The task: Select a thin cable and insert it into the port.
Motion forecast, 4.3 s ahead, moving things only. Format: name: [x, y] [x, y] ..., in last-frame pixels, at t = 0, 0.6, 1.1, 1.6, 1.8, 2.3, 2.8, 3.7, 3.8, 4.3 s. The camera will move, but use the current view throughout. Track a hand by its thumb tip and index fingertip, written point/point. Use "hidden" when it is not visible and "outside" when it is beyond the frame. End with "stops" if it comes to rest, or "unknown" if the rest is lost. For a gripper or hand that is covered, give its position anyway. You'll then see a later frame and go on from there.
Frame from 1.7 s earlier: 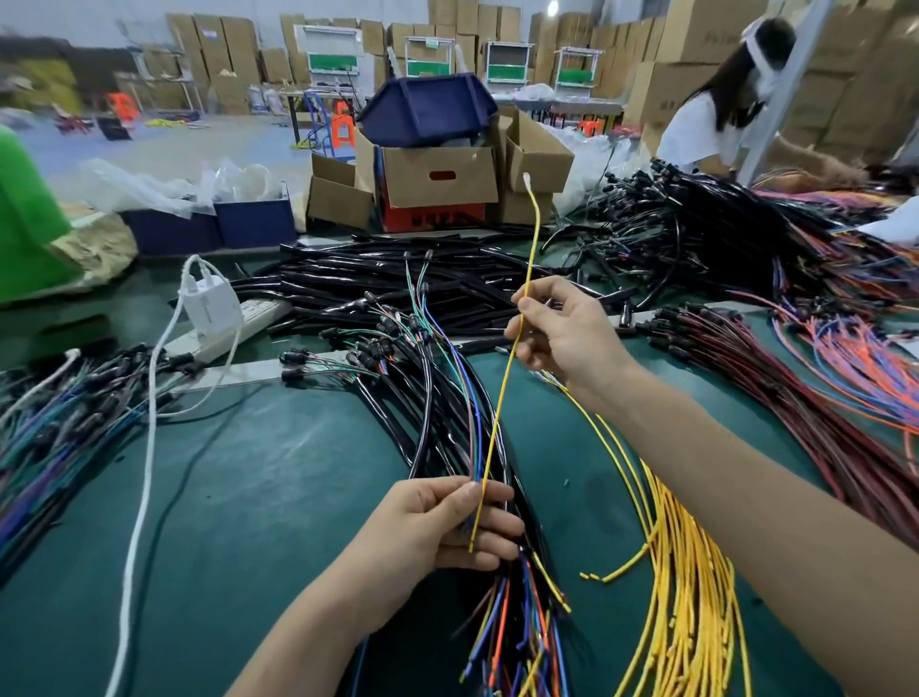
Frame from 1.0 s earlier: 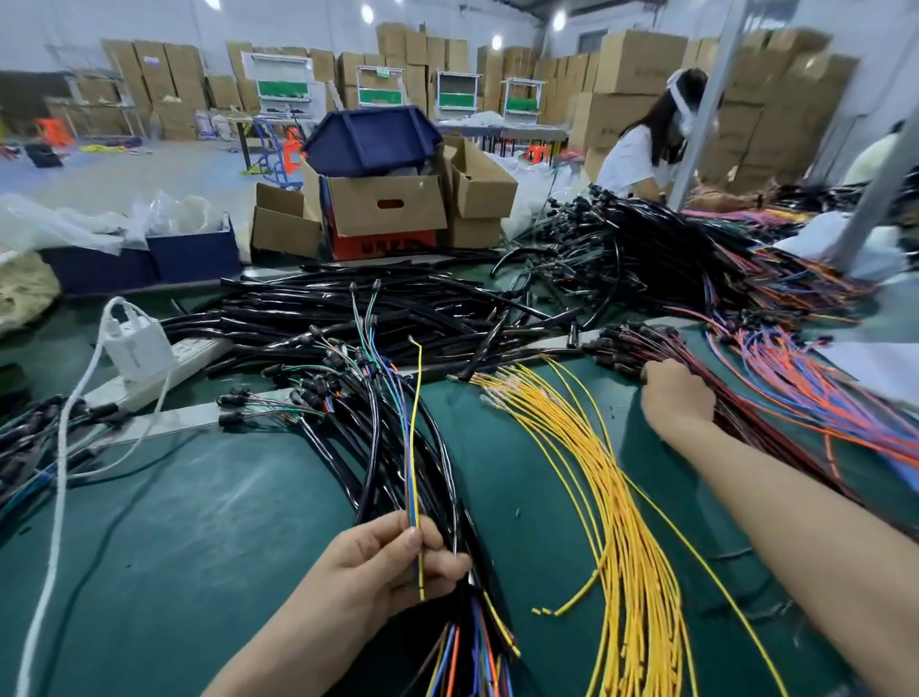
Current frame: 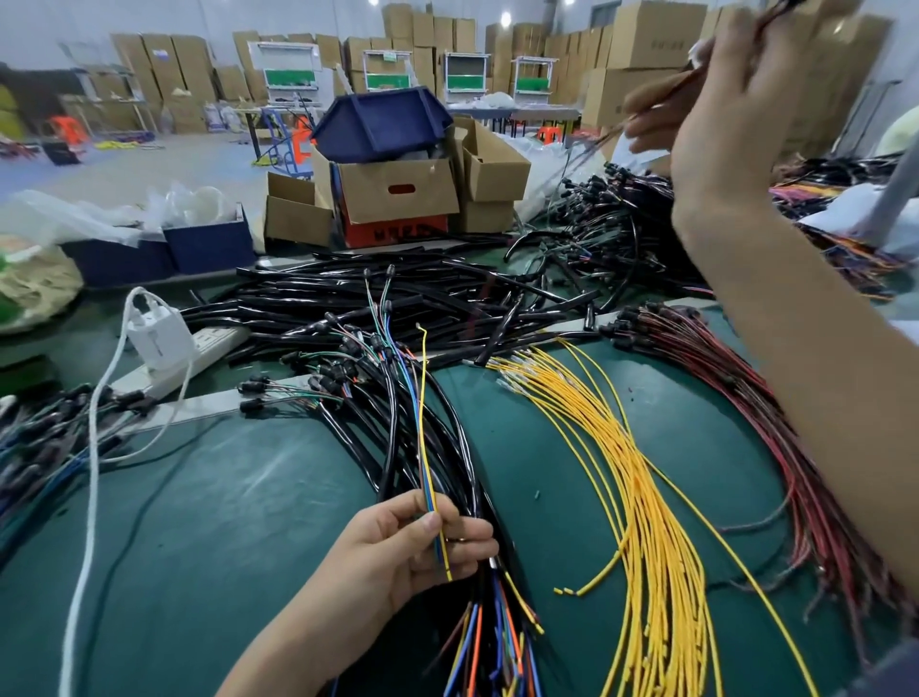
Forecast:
blue-green wire bundle with connectors: [411, 391] [402, 388] [391, 386] [416, 394] [416, 401] [410, 399] [416, 408] [439, 393] [435, 415] [437, 390]
thin yellow wire: [424, 446] [417, 440] [399, 435] [431, 422] [438, 423] [434, 412] [439, 426] [449, 415] [442, 430] [448, 404]
red and black wire pair: [653, 105] [721, 326] [456, 415] [449, 417] [438, 409] [446, 440] [442, 440] [451, 430] [444, 444] [445, 423]
left hand: [443, 519]/[457, 526] [443, 520]/[455, 522] [433, 510]/[439, 509] [434, 515]/[471, 493] [437, 521]/[474, 499] [435, 508]/[469, 501] [446, 516]/[483, 515] [432, 499]/[478, 505] [436, 512]/[479, 511] [447, 521]/[438, 537]
right hand: [744, 12]/[696, 49] [557, 204]/[581, 185] [447, 340]/[456, 344] [451, 293]/[437, 298] [427, 290]/[428, 290] [434, 435]/[445, 470] [424, 433]/[411, 452] [429, 403]/[429, 417] [421, 425]/[420, 439] [794, 371]/[779, 367]

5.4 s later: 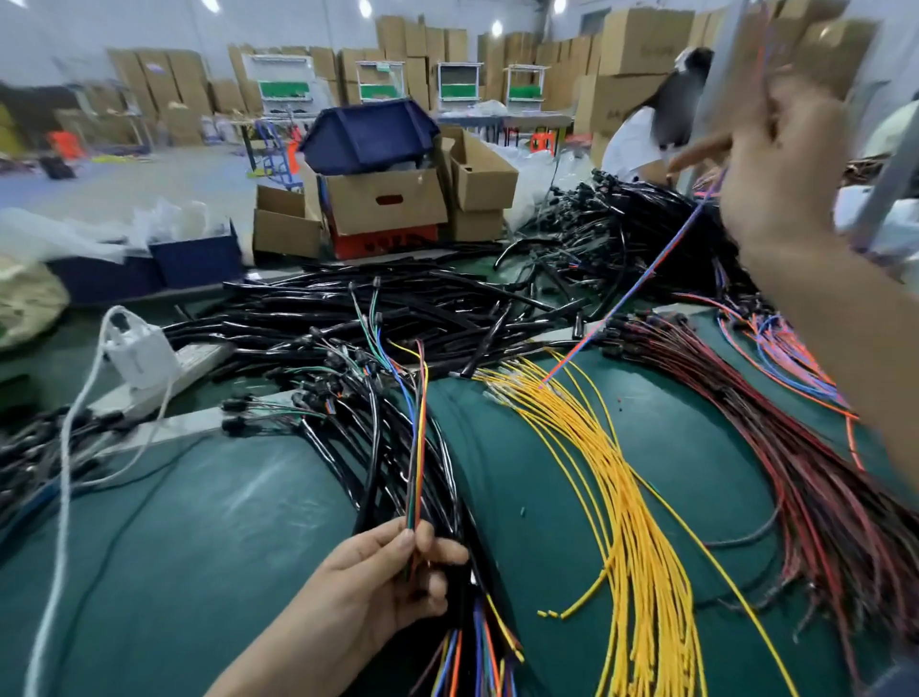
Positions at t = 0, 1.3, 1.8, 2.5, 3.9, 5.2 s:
blue-green wire bundle with connectors: [412, 424] [409, 435] [424, 430] [469, 435] [475, 435] hidden
thin yellow wire: [421, 438] [429, 445] [438, 424] [478, 436] [484, 446] hidden
red and black wire pair: [422, 453] [455, 432] [459, 418] [491, 436] [500, 446] hidden
orange and blue wire pair: [653, 266] [486, 421] [490, 427] [509, 460] [527, 481] hidden
left hand: [424, 539]/[433, 550] [418, 551]/[450, 543] [379, 512]/[392, 533] [334, 510]/[341, 509] [340, 508]/[355, 491] [477, 357]/[468, 342]
right hand: [744, 74]/[703, 111] [514, 365]/[491, 362] [341, 506]/[341, 494] [356, 507]/[344, 492] [382, 496]/[370, 501] unknown

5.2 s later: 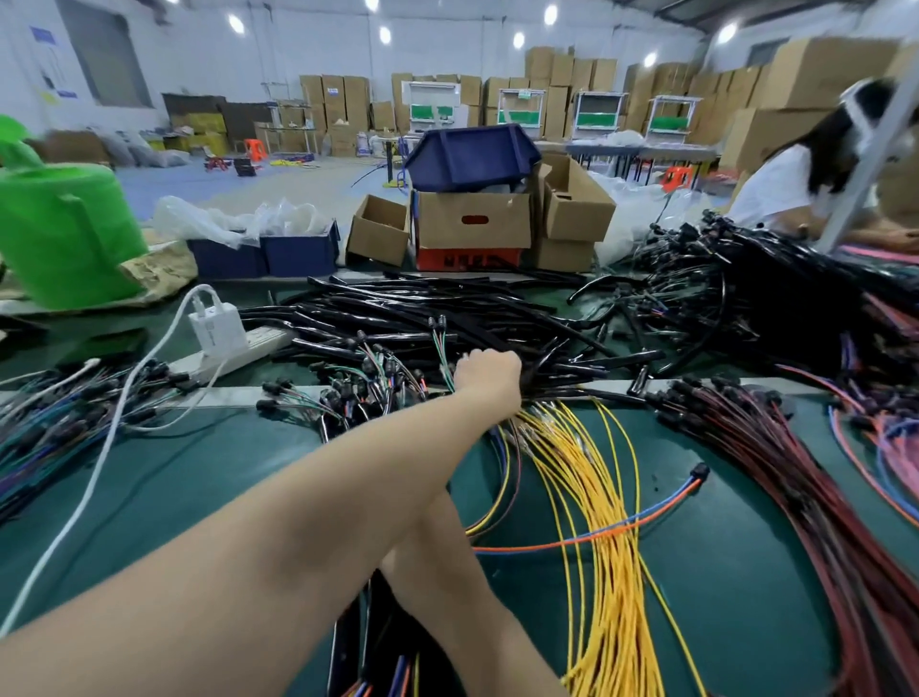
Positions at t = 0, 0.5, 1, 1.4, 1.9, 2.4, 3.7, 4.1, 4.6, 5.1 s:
blue-green wire bundle with connectors: hidden [497, 468] [481, 456] [472, 449] [472, 473] [473, 485] [472, 476] [470, 477] [474, 480] [478, 480]
thin yellow wire: hidden [507, 483] [496, 474] [479, 442] [475, 472] [479, 487] [479, 479] [478, 480] [481, 483] [486, 482]
red and black wire pair: hidden [529, 492] [521, 489] [516, 485] [505, 501] [504, 501] [503, 496] [501, 496] [505, 499] [511, 496]
orange and blue wire pair: hidden [550, 551] [556, 554] [553, 555] [537, 557] [531, 554] [529, 546] [523, 548] [526, 551] [530, 551]
black cable sleeve: hidden hidden [146, 476] [196, 489] [205, 496] [178, 542] [174, 548] stops

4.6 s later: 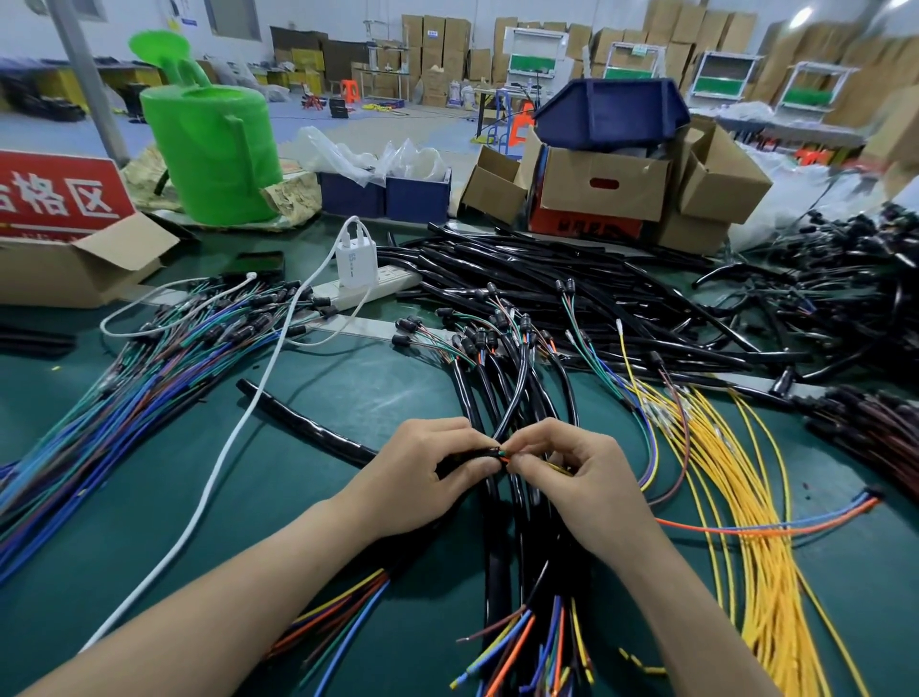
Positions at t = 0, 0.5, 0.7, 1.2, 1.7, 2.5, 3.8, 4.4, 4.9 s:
blue-green wire bundle with connectors: [646, 448] [648, 450] [651, 449] [639, 447] [637, 447] [594, 444] [551, 440] [566, 464] [505, 454]
thin yellow wire: [655, 453] [657, 453] [659, 452] [648, 451] [648, 451] [579, 439] [543, 440] hidden hidden
red and black wire pair: [682, 474] [686, 472] [689, 471] [674, 470] [669, 462] [579, 446] hidden hidden hidden
orange and blue wire pair: [704, 529] [705, 531] [709, 526] [705, 532] [706, 536] [723, 484] [558, 446] hidden hidden
black cable sleeve: [355, 454] [353, 453] [349, 452] [348, 451] [360, 449] [332, 436] [500, 436] [479, 439] [464, 442]
left hand: [500, 455]/[504, 448] [493, 444]/[494, 446] [495, 454]/[502, 446] [497, 454]/[501, 444] [513, 471]/[507, 465] [539, 439]/[510, 440] [511, 440]/[464, 454] [509, 453]/[469, 460] [476, 441]/[435, 465]
right hand: [511, 462]/[502, 457] [512, 458]/[506, 461] [521, 460]/[499, 456] [514, 463]/[517, 467] [519, 457]/[515, 442] [614, 394]/[600, 433] [590, 427]/[574, 460] [511, 462]/[540, 451] [493, 457]/[486, 441]

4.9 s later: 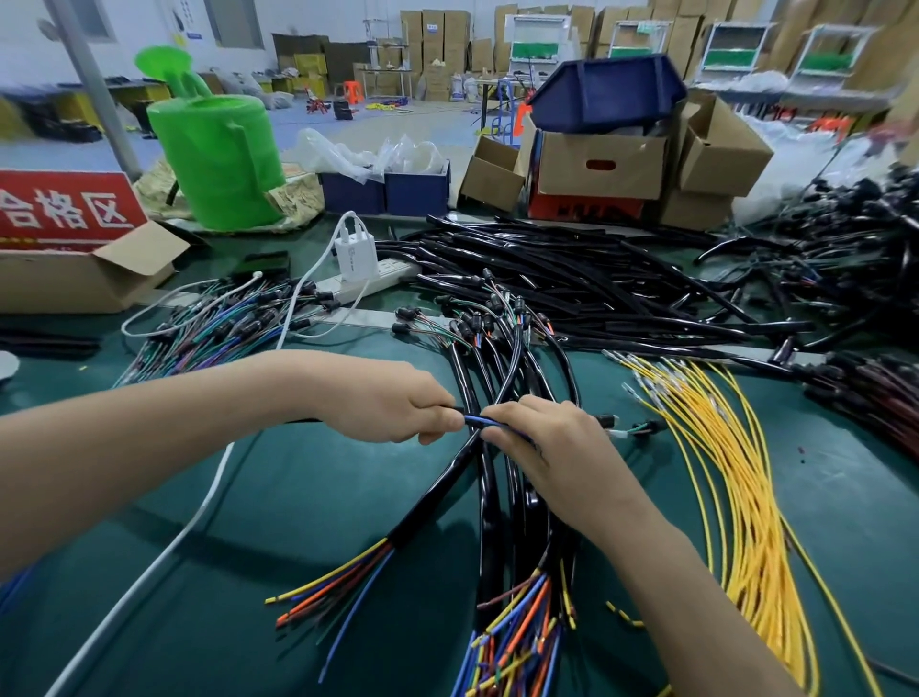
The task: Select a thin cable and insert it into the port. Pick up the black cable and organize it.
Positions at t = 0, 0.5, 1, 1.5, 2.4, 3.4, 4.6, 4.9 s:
blue-green wire bundle with connectors: [495, 425] [536, 426] [539, 431] [628, 452] [547, 437] [544, 296] stops
black cable sleeve: [452, 412] [448, 404] [454, 412] [505, 427] [505, 438] [556, 404] stops
blue-green wire bundle with connectors: hidden hidden hidden hidden hidden hidden [170, 342] [138, 284]
left hand: [466, 413]/[428, 437] [479, 418]/[485, 392] [476, 426]/[484, 415] [515, 435]/[515, 415] [514, 448]/[483, 439] [475, 584]/[500, 469] [179, 299]/[182, 314] [140, 192]/[157, 211]
right hand: [482, 427]/[478, 414] [492, 410]/[489, 430] [492, 412]/[491, 432] [444, 488]/[498, 382] [506, 441]/[543, 438] [602, 347]/[559, 316] [415, 429]/[408, 414] [415, 448]/[409, 420]

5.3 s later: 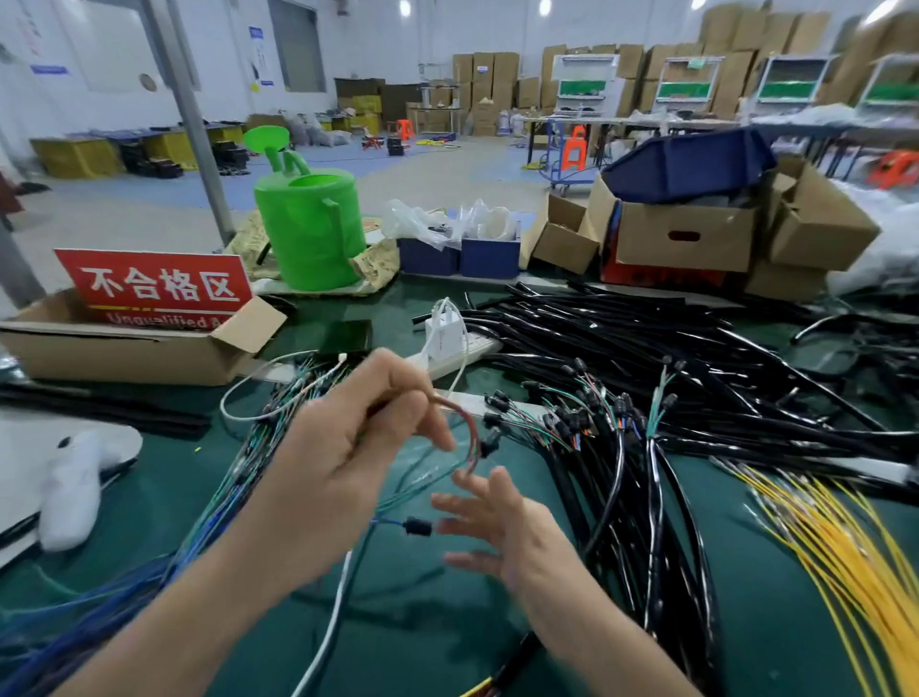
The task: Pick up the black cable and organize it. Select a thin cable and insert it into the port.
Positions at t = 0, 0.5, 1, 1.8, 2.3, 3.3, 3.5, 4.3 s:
blue-green wire bundle with connectors: [381, 496] [343, 555] [478, 477] [648, 471] [711, 494] [696, 499] [693, 495] [684, 489]
thin yellow wire: hidden hidden hidden hidden hidden [768, 525] [784, 509] [689, 499]
left hand: [434, 395]/[444, 418] [323, 553]/[321, 575] [339, 546]/[371, 557] [574, 615]/[593, 652] [653, 611]/[662, 632] [653, 614]/[673, 644] [657, 612]/[665, 641] [653, 616]/[694, 634]
right hand: [472, 466]/[443, 481] [442, 502]/[433, 515] [729, 328]/[698, 343] [698, 330]/[713, 344] [794, 557]/[807, 549] [855, 438]/[857, 445] [900, 396]/[917, 408] [700, 478]/[675, 505]

